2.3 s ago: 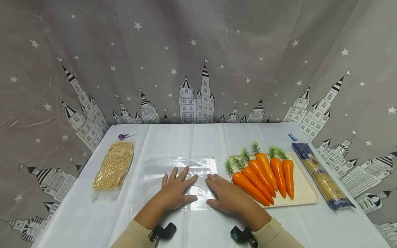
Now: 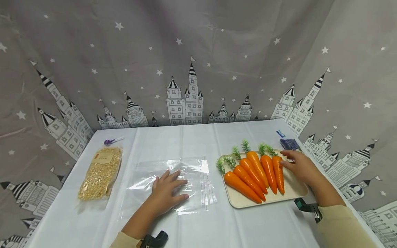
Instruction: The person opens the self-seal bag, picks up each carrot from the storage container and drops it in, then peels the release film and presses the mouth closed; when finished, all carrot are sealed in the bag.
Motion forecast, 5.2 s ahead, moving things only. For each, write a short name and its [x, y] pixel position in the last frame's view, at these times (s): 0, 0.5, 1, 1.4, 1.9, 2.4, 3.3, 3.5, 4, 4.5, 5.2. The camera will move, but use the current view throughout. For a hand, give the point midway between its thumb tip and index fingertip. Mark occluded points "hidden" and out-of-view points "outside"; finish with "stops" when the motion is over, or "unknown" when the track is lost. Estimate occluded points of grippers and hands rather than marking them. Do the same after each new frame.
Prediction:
orange toy carrot: [279, 172] [279, 173] [281, 174] [283, 175] [285, 170] [287, 163] [268, 164] [261, 165] [243, 166] [224, 171] [205, 178]
right hand: [271, 157] [269, 159] [273, 161] [276, 160] [280, 156] [282, 148] [268, 153] [263, 154] [247, 158] [227, 164] [207, 171]

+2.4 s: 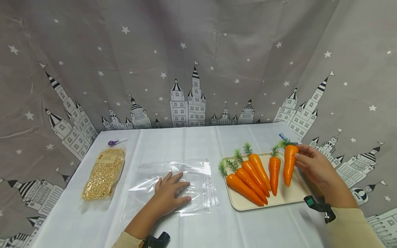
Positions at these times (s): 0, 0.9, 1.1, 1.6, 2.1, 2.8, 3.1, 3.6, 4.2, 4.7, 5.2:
orange toy carrot: [289, 164] [271, 166] [264, 166] [245, 168] [226, 172] [207, 179] [201, 182] [199, 185] [194, 196] stops
right hand: [285, 151] [271, 155] [265, 156] [250, 160] [229, 166] [209, 173] [202, 177] [200, 183] [196, 195] [197, 196] [209, 191]

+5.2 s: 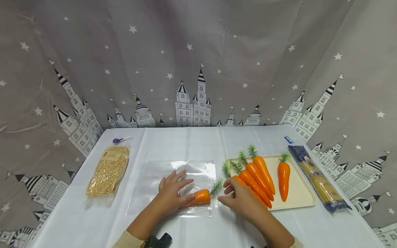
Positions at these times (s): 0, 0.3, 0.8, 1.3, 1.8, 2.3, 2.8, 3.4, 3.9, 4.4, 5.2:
orange toy carrot: [283, 180] [283, 180] [283, 180] [285, 180] [286, 181] [286, 181] [287, 177] [277, 172] [260, 172] [239, 174] [219, 176]
right hand: [213, 192] [245, 176] [274, 163] [274, 168] [275, 169] [276, 168] [279, 164] [269, 160] [257, 160] [240, 165] [220, 169]

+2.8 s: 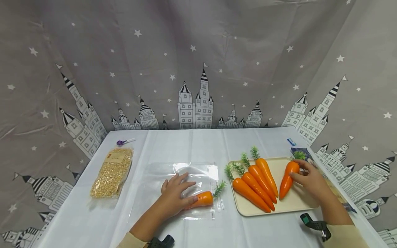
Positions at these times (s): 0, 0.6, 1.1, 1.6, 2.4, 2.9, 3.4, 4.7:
orange toy carrot: [288, 178] [276, 172] [259, 172] [239, 174] [220, 176] [211, 179] [207, 183] [197, 188]
right hand: [283, 166] [272, 162] [260, 162] [242, 166] [222, 170] [213, 172] [207, 177] [207, 189]

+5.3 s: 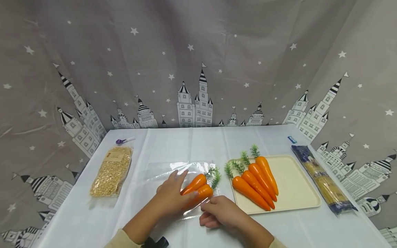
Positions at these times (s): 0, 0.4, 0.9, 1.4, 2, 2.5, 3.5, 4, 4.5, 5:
clear self-seal plastic bag: [177, 193] [178, 194] [179, 197] [189, 199] [198, 183] [203, 175] [204, 176] [202, 175] stops
orange toy carrot: [200, 196] [196, 198] [196, 198] [206, 187] [214, 177] [219, 169] [217, 175] [207, 175] stops
orange toy carrot: [195, 184] [191, 188] [191, 189] [197, 181] [201, 173] [203, 164] [201, 174] [193, 175] stops
left hand: [186, 180] [176, 166] [178, 169] [176, 162] [173, 152] [171, 145] [175, 152] [175, 143] stops
right hand: [193, 209] [195, 207] [197, 207] [211, 188] [229, 167] [240, 151] [230, 151] [232, 152] [233, 149] [214, 160]

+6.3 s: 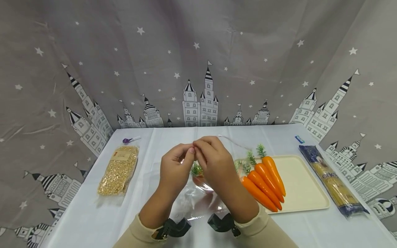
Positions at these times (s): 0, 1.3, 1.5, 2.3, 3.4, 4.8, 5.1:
clear self-seal plastic bag: [200, 189] [202, 189] [202, 189] [205, 180] stops
thin clear release film strip: [223, 137] hidden hidden [210, 142] [227, 141] [265, 134] [269, 134]
left hand: [189, 148] [193, 152] [193, 151] [189, 148] [185, 146] [181, 144] [180, 144]
right hand: [188, 145] [197, 147] [197, 146] [209, 136] [242, 126] [298, 115] [306, 114]

